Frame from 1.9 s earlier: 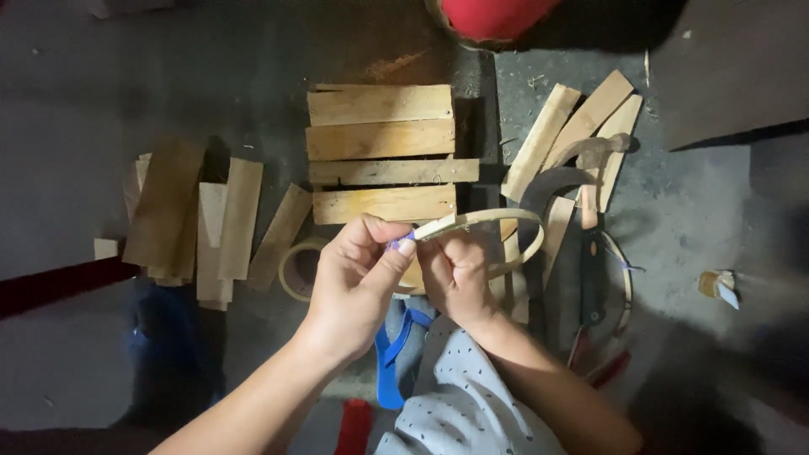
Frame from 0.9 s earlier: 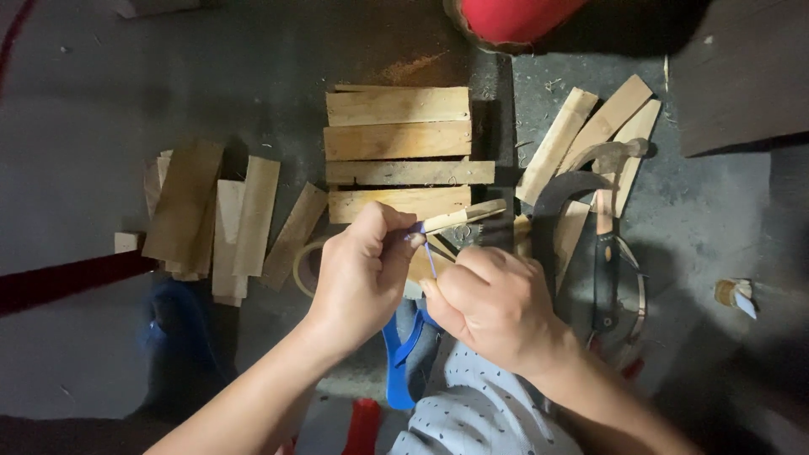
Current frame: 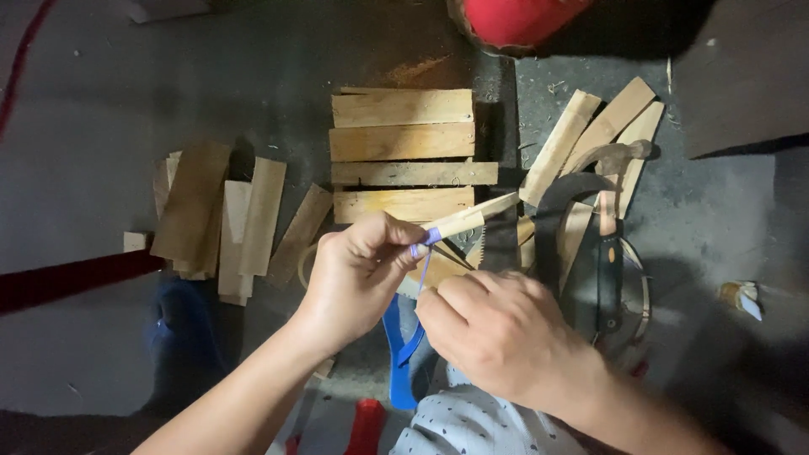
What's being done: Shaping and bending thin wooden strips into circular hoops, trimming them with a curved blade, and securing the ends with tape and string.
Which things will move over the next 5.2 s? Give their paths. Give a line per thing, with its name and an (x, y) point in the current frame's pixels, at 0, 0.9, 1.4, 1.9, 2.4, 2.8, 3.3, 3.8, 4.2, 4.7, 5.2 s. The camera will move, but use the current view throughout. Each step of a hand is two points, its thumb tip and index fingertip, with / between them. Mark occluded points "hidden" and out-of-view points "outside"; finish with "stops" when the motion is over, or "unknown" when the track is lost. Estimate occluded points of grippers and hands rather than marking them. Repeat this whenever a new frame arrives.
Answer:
thin wooden hoop: (458, 222) (471, 264) (457, 250) (443, 219) (438, 275) (440, 243) (474, 267) (472, 254) (461, 244) (460, 226) (462, 209)
purple string: (427, 245) (448, 265) (406, 217) (415, 231) (438, 256) (442, 241) (425, 224) (417, 217) (421, 226) (431, 233) (433, 231)
left hand: (424, 250)/(420, 249) (428, 265)/(451, 246) (406, 217)/(418, 210) (411, 229)/(414, 218) (420, 258)/(436, 255) (448, 278)/(462, 257) (417, 234)/(427, 218) (414, 221)/(418, 203) (414, 230)/(418, 211) (427, 242)/(431, 222) (425, 243)/(429, 222)
right hand: (430, 301)/(446, 317) (457, 242)/(446, 257) (431, 252)/(432, 222) (440, 269)/(425, 265) (460, 252)/(451, 260) (442, 213)/(432, 218) (457, 261)/(453, 220) (438, 265)/(426, 258) (432, 292)/(413, 263) (437, 254)/(429, 246) (450, 239)/(447, 232)

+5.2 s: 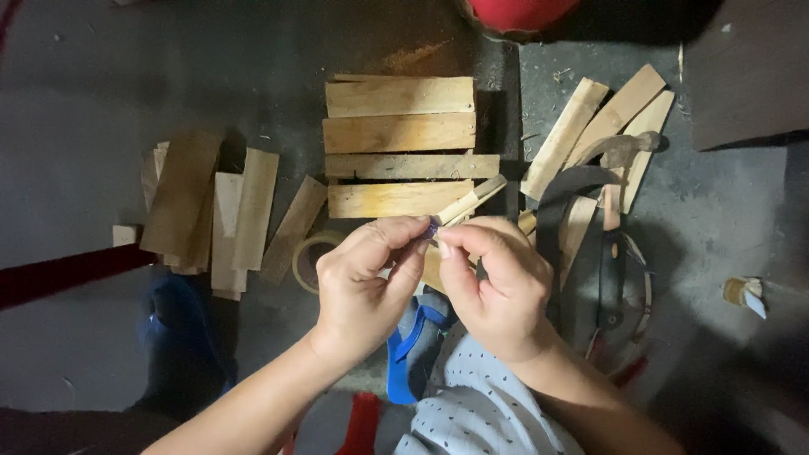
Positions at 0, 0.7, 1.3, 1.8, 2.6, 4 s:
thin wooden hoop: (460, 209) (463, 210) (456, 198) (416, 178) (408, 171) (403, 155)
left hand: (421, 244)/(425, 222) (420, 247)/(413, 219) (427, 245)/(417, 229) (430, 243)/(415, 227) (420, 245)/(424, 239) (425, 238)/(426, 239)

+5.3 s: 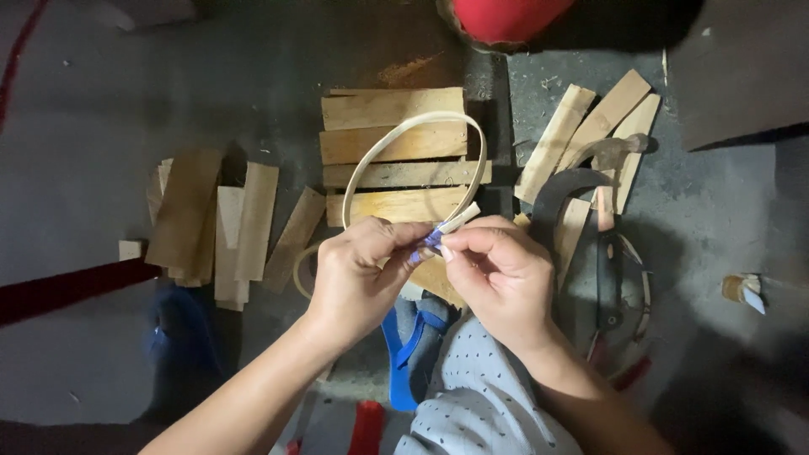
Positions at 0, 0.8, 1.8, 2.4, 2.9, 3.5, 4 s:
left hand: (427, 247)/(430, 231) (419, 249)/(426, 248) (424, 253)/(431, 251) (427, 255)/(436, 252) stops

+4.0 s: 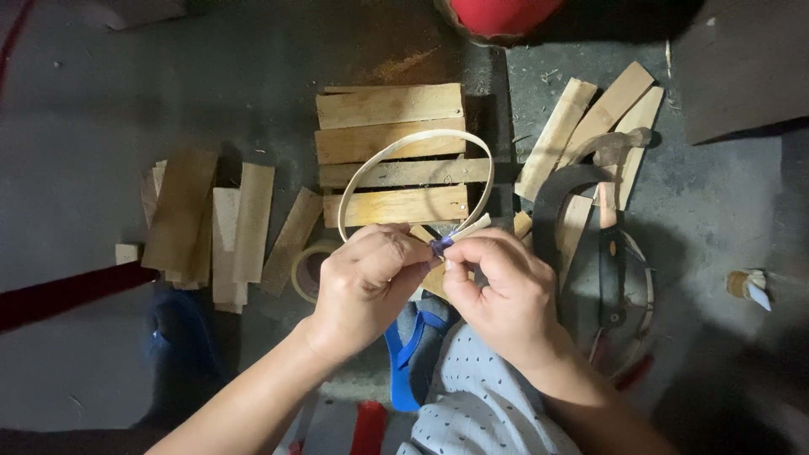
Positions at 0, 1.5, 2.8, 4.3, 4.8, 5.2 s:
thin wooden hoop: (415, 192) (190, 210) (299, 178) (286, 162) (286, 160) (256, 160)
purple string: (440, 246) (127, 196) (261, 183) (275, 209) stops
left hand: (432, 257)/(437, 255) (144, 214)/(132, 198) (255, 200)/(272, 176) (275, 226)/(275, 182) (281, 233)/(274, 196) (241, 243)/(225, 206)
right hand: (451, 253)/(448, 254) (164, 289)/(156, 287) (278, 217)/(267, 218) (298, 234)/(293, 226) (313, 230)/(321, 223) (324, 207)/(327, 192)

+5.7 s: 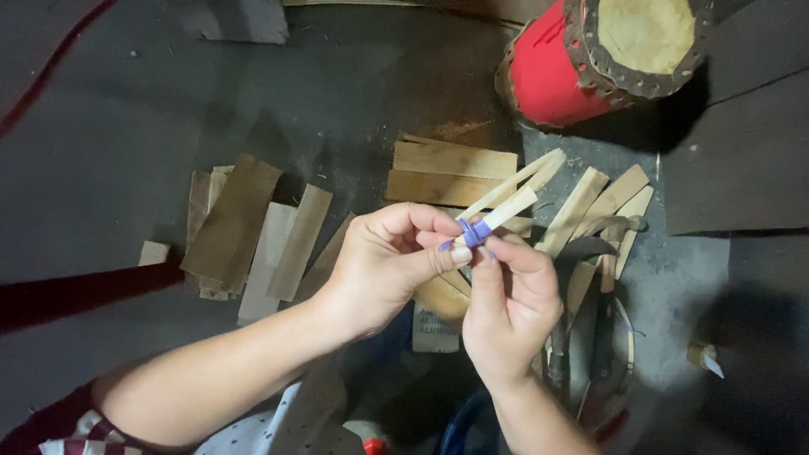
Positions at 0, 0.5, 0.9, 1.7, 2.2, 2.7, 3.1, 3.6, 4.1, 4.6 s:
thin wooden hoop: (503, 202) (498, 207) (492, 197) (477, 187) (458, 182) (454, 177) (454, 175) (452, 179) (462, 191) (468, 192)
left hand: (464, 257)/(463, 233) (464, 260)/(460, 221) (465, 261)/(468, 222) (467, 261)/(463, 237) (464, 255)/(462, 232) (464, 254)/(460, 214) (466, 254)/(467, 224) (460, 251)/(452, 250) (463, 250)/(454, 244) (464, 248)/(450, 235)
right hand: (483, 258)/(492, 249) (491, 262)/(521, 252) (492, 255)/(500, 247) (484, 258)/(494, 247) (488, 244)/(483, 234) (488, 241)/(485, 234) (494, 242)/(489, 241) (489, 243)/(481, 238) (485, 249)/(486, 245) (483, 249)/(491, 243)

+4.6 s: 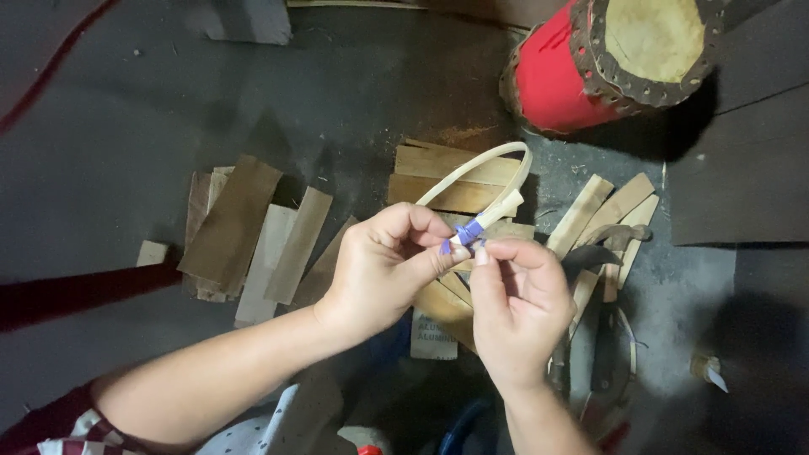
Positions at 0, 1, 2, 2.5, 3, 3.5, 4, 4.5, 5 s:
thin wooden hoop: (470, 196) (466, 195) (459, 191) (452, 192) (448, 189) (446, 186) (446, 177) (451, 174) (490, 224)
purple string: (468, 234) (463, 233) (466, 233) (463, 232) (462, 232) (458, 226) (453, 223) (452, 221) (468, 245)
left hand: (464, 253)/(451, 240) (459, 254)/(455, 213) (465, 253)/(464, 226) (461, 252)/(463, 224) (451, 248)/(463, 223) (447, 242)/(454, 217) (446, 235)/(454, 212) (437, 230)/(451, 205) (450, 256)/(470, 231)
right hand: (484, 254)/(492, 248) (484, 247)/(491, 243) (485, 244)/(474, 242) (470, 243)/(466, 239) (480, 240)/(477, 235) (461, 249)/(458, 250) (453, 252)/(473, 241) (462, 268)/(444, 264) (492, 278)/(474, 287)

